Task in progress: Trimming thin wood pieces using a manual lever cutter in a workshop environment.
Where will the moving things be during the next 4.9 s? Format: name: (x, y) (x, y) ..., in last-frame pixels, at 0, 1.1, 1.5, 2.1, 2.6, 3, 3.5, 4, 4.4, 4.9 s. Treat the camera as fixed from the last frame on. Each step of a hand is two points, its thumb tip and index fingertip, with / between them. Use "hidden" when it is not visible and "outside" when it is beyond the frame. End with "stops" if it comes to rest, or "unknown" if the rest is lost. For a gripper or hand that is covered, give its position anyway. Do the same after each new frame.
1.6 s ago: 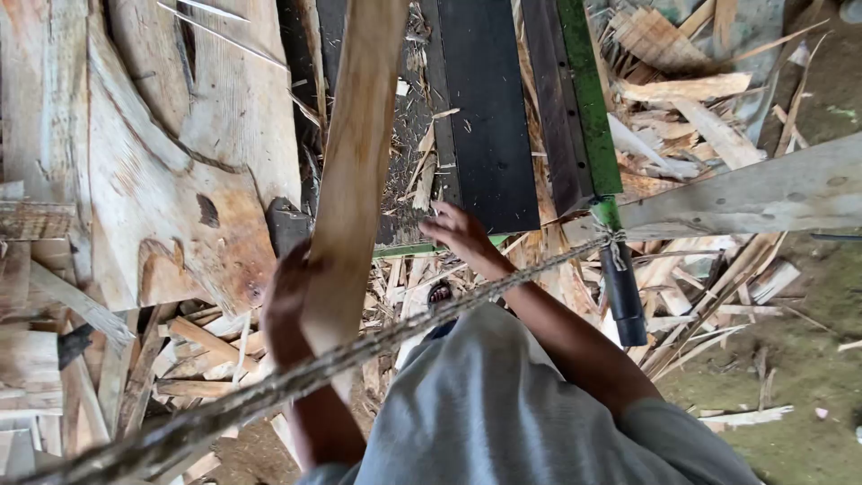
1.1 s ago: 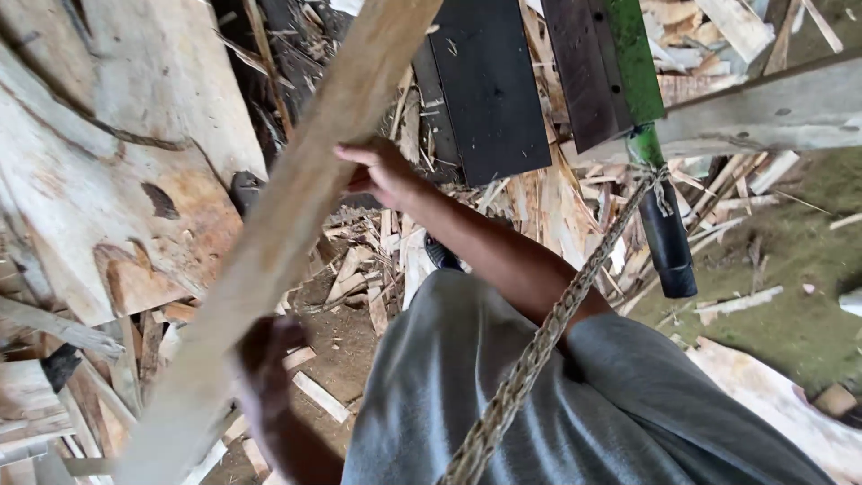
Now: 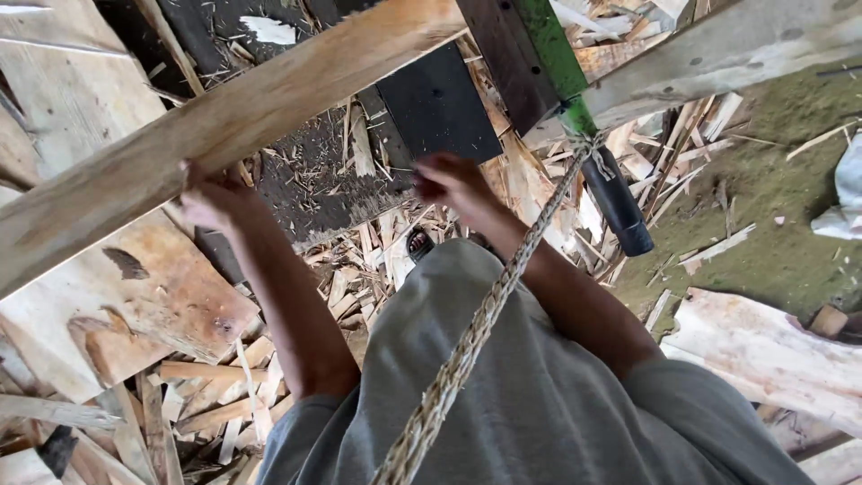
long narrow wood veneer strip: (189, 145) (191, 135) (193, 142) (79, 84) (188, 36) (209, 84) (173, 100) (214, 91) (232, 106) (212, 119)
green cutter blade lever with black handle: (536, 67) (578, 64) (510, 80) outside outside outside outside outside outside outside
braided rope: (488, 313) (509, 321) (393, 329) (399, 347) (421, 289) (411, 297) (425, 324) (428, 358) (289, 287) (306, 170)
left hand: (192, 159)/(192, 155) (151, 171)/(131, 161) (148, 176)/(148, 165) (78, 107)/(19, 101) (166, 71)/(155, 55) (188, 109)/(167, 78) (86, 119)/(96, 110) (360, 158)/(379, 164) (431, 171)/(443, 170) (405, 174)/(397, 170)
right hand: (422, 165)/(418, 174) (613, 203)/(633, 183) (549, 212)/(561, 201) (589, 178)/(620, 156) (584, 178)/(612, 162) (576, 177)/(605, 155) (582, 173)/(617, 136) (601, 155)/(613, 151) (584, 187)/(591, 175) (554, 224)/(558, 207)

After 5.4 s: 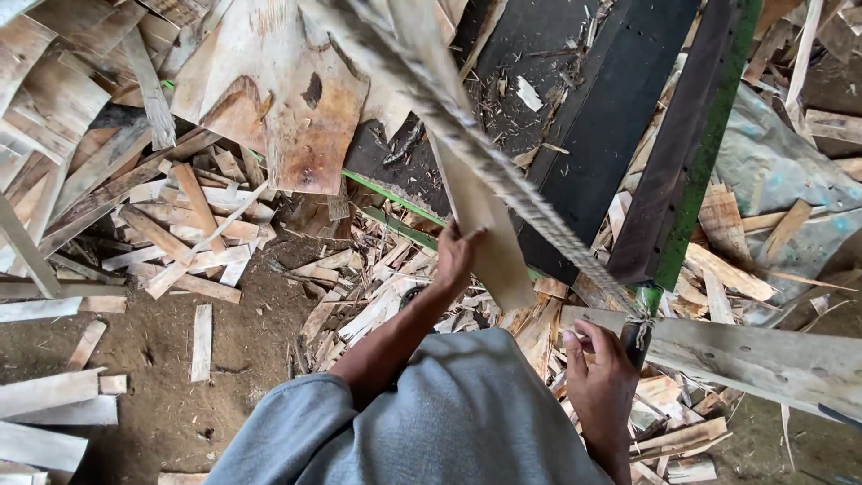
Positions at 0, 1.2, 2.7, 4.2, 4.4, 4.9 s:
long narrow wood veneer strip: (438, 88) (17, 46) outside outside outside hidden
wide forked wood veneer sheet: (263, 54) (263, 54) (340, 87) (426, 104) (485, 124) (506, 143)
left hand: (480, 230)/(473, 215) (37, 82)/(68, 91) (390, 249)/(402, 253) (369, 217)/(372, 207) (396, 210)/(404, 204) (410, 230)/(418, 222)
right hand: (568, 335)/(579, 324) (361, 273)/(364, 270) (424, 242)/(444, 231) (502, 365)/(508, 354) (510, 370)/(514, 365) (506, 347)/(512, 337)

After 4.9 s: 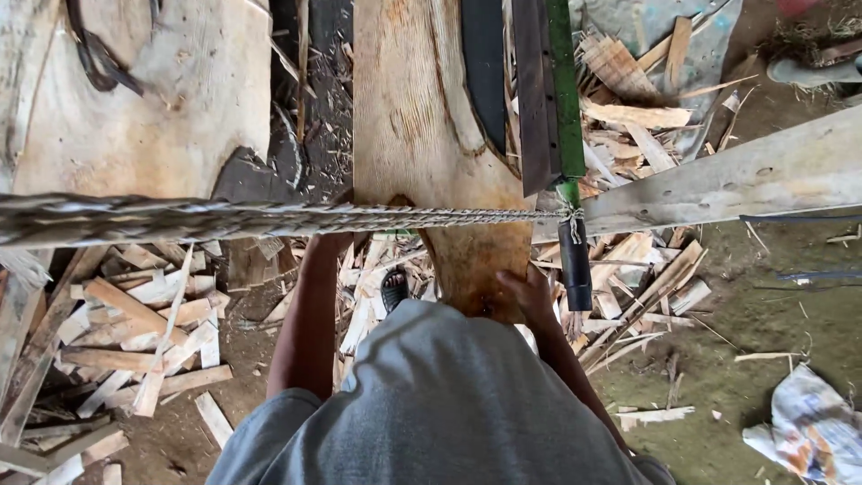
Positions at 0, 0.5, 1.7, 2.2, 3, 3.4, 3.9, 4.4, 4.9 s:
wide forked wood veneer sheet: (411, 94) (417, 102) (402, 98) (406, 103) (422, 95) (434, 54) (450, 46) (454, 45) (457, 73)
green cutter blade lever with black handle: (550, 108) (550, 108) (510, 108) (514, 118) (509, 135) (532, 120) (534, 123) (536, 126) (536, 137)
braided rope: (296, 218) (296, 218) (264, 228) (281, 288) (271, 326) (333, 312) (394, 311) (394, 308) (414, 315)
left hand: (363, 215)/(366, 205) (363, 216)/(364, 203) (383, 206)/(381, 190) (374, 188)/(374, 173) (382, 180)/(381, 178) (389, 113)/(395, 110) (399, 91)/(407, 84) (412, 99)/(407, 86) (406, 90)/(403, 84)
right hand: (501, 273)/(501, 263) (507, 281)/(512, 272) (521, 283)/(532, 274) (524, 288)/(535, 276) (488, 281)/(498, 268) (533, 276)/(545, 271) (530, 277)/(548, 267) stops

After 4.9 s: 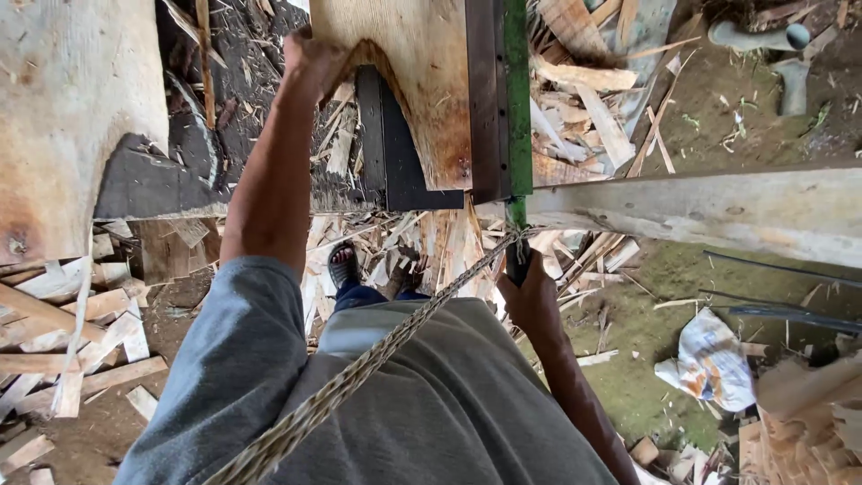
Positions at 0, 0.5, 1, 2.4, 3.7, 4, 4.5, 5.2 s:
wide forked wood veneer sheet: (397, 20) (394, 18) (394, 7) (373, 2) (275, 72) (253, 105) (212, 135) (112, 157)
green cutter blade lever with black handle: (498, 115) (519, 106) (509, 107) (513, 98) (513, 101) (505, 108) (511, 90) (501, 120)
braided rope: (377, 357) (468, 359) (423, 358) (354, 358) (256, 362) (234, 298) (409, 119) (216, 348)
left hand: (336, 45)/(331, 36) (343, 31)/(334, 17) (329, 56)/(324, 41) (330, 102)/(340, 107) (337, 213)/(325, 192) (322, 223)/(341, 218) (271, 218)/(269, 205) (78, 248)/(102, 207)
right hand: (501, 274)/(519, 256) (533, 284)/(551, 273) (518, 285)/(536, 270) (512, 285)/(538, 270) (522, 288)/(562, 245) (514, 280)/(553, 240) (515, 276)/(564, 233) (505, 299)/(538, 265)

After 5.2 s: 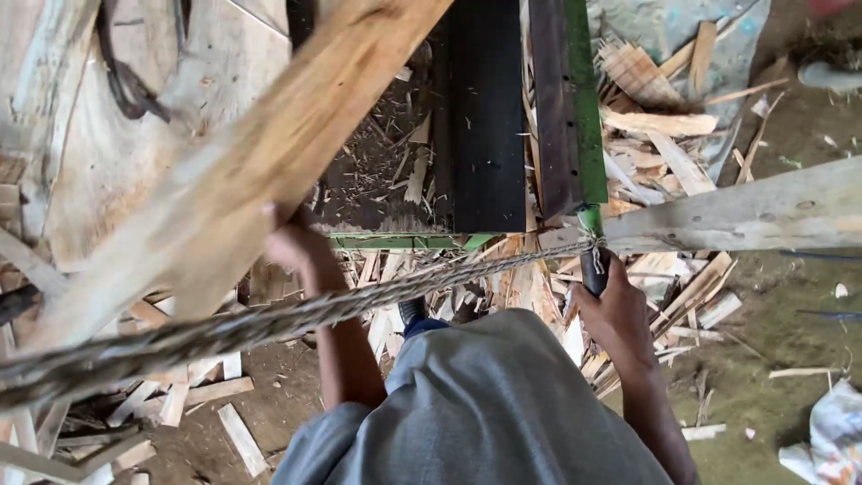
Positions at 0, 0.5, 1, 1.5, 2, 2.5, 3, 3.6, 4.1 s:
wide forked wood veneer sheet: (263, 155) (209, 177) (192, 177) (229, 172) (243, 164) (262, 151) (269, 163) (271, 156) (246, 165)
green cutter blade lever with black handle: (568, 121) (551, 122) (548, 127) (549, 150) (553, 154) (582, 174) (578, 183) (545, 173) (563, 129)
braided rope: (317, 313) (373, 309) (422, 274) (448, 313) (445, 321) (435, 312) (417, 291) (370, 314) (320, 335)
left hand: (232, 219)/(248, 194) (187, 217)/(196, 208) (73, 207)/(75, 197) (147, 199)/(148, 185) (347, 199)/(347, 201) (430, 185)/(435, 182) (424, 187)/(436, 188) (431, 185)/(437, 177) (429, 207)/(423, 201)
right hand: (574, 285)/(606, 254) (561, 279)/(585, 256) (561, 266)/(580, 251) (561, 270)/(583, 263) (566, 266)/(587, 262) (576, 262)/(605, 251) (576, 273)/(599, 264) (540, 276)/(557, 272) (567, 273)/(599, 254)

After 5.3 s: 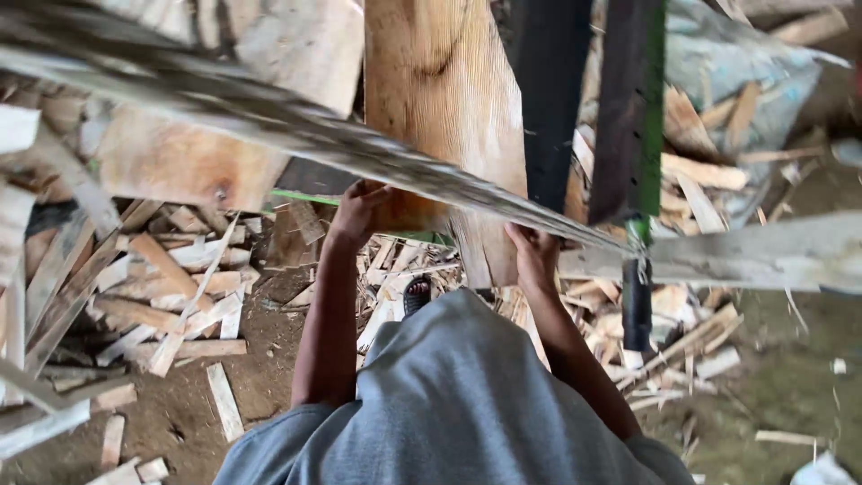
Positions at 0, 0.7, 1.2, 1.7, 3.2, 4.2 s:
wide forked wood veneer sheet: (431, 54) (477, 77) (496, 80) (506, 78) (510, 91) (509, 101)
green cutter blade lever with black handle: (630, 128) (630, 128) (630, 128) (619, 122) (596, 143) (616, 155)
braided rope: (337, 141) (337, 141) (337, 141) (426, 143) (398, 259) (430, 223)
left hand: (392, 195)/(395, 190) (426, 198)/(433, 196) (428, 191)/(436, 197) (414, 158)/(438, 151) (465, 120)/(464, 101) (471, 131)/(470, 119)
right hand: (510, 224)/(517, 214) (538, 252)/(542, 235) (641, 261)/(599, 255) (606, 282)/(620, 262) (578, 285)/(594, 273) (587, 284)/(600, 284)

